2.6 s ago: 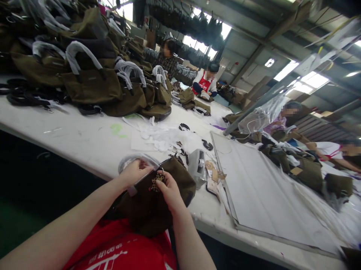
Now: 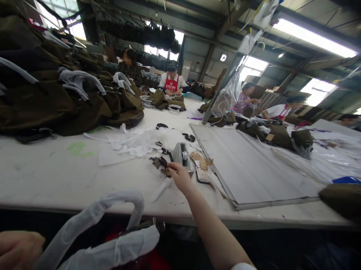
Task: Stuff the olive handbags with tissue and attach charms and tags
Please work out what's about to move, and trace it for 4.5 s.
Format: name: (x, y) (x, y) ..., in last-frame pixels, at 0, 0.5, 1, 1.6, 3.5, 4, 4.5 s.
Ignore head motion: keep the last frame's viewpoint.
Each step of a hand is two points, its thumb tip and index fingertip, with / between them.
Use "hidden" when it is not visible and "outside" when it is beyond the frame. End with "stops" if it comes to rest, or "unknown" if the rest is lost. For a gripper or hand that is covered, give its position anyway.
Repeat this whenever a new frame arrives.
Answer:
olive handbag with white-wrapped handles: hidden (124, 234) (120, 238) (118, 238) (136, 198) (136, 198) hidden
coiled black shoulder strap: (190, 137) (190, 137) (190, 137) (190, 137) (190, 137) (186, 135) (189, 118)
right hand: (169, 169)/(166, 166) (166, 173)/(163, 170) (172, 159)/(168, 161) (159, 178)/(156, 168) (196, 140)/(194, 143) (185, 140)/(187, 139) (188, 131)/(186, 132)

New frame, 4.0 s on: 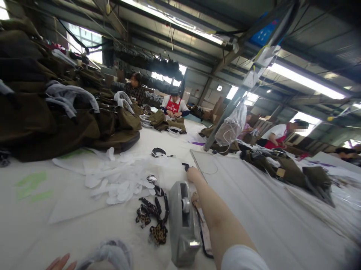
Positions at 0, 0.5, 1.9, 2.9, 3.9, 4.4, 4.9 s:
coiled black shoulder strap: (186, 167) (194, 155) outside outside hidden hidden hidden
right hand: (186, 173)/(188, 171) (193, 174)/(190, 173) unknown

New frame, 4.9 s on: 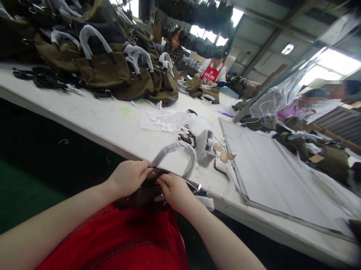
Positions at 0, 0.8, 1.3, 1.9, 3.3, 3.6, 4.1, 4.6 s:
olive handbag with white-wrapped handles: (155, 191) (157, 188) (161, 191) (156, 185) (159, 182) stops
left hand: (149, 168)/(144, 175) (152, 162)/(149, 169) (149, 172)/(151, 166) (152, 178)/(158, 167) (154, 162)/(155, 167) stops
right hand: (159, 181)/(155, 186) (146, 187)/(147, 192) (145, 187)/(142, 191) (160, 177)/(158, 182) (155, 177)/(152, 184) (156, 177)/(153, 184) (171, 167)/(164, 176) (155, 178)/(151, 187)

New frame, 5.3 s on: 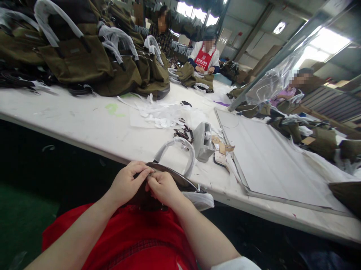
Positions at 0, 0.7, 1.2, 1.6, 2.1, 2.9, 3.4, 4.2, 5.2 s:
olive handbag with white-wrapped handles: (158, 191) (156, 194) (157, 195) (145, 204) (129, 186) (125, 189) (130, 192) (132, 192) (136, 190)
left hand: (148, 169)/(152, 172) (149, 173)/(149, 170) (160, 181)/(165, 186) (144, 187)/(152, 188) (119, 156)/(121, 159) (111, 163)/(116, 171) (125, 178)/(130, 188) (125, 179)/(124, 192) (129, 185)/(125, 196)
right hand: (149, 179)/(146, 191) (149, 182)/(145, 185) (159, 163)/(153, 169) (134, 165)/(128, 174) (107, 153)/(111, 155) (117, 177)/(118, 162) (128, 170)/(136, 160) (131, 184)/(129, 187) (131, 189)/(128, 194)

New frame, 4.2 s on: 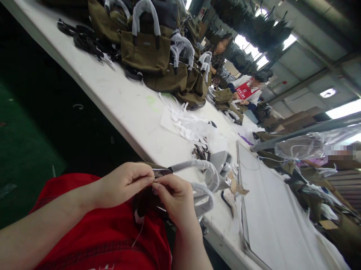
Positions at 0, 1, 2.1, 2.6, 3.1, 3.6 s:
olive handbag with white-wrapped handles: (153, 195) (156, 194) (164, 190) (164, 192) (123, 217) (110, 230)
coiled black shoulder strap: (142, 208) (142, 208) (123, 205) (102, 214) (70, 227) (18, 248)
left hand: (153, 179)/(146, 190) (152, 186)/(144, 194) (127, 216)/(121, 215) unknown
right hand: (155, 186)/(152, 187) (151, 189)/(147, 194) (190, 194)/(195, 183) (175, 221)/(181, 208) (142, 246)/(144, 244) (113, 269)/(121, 269)

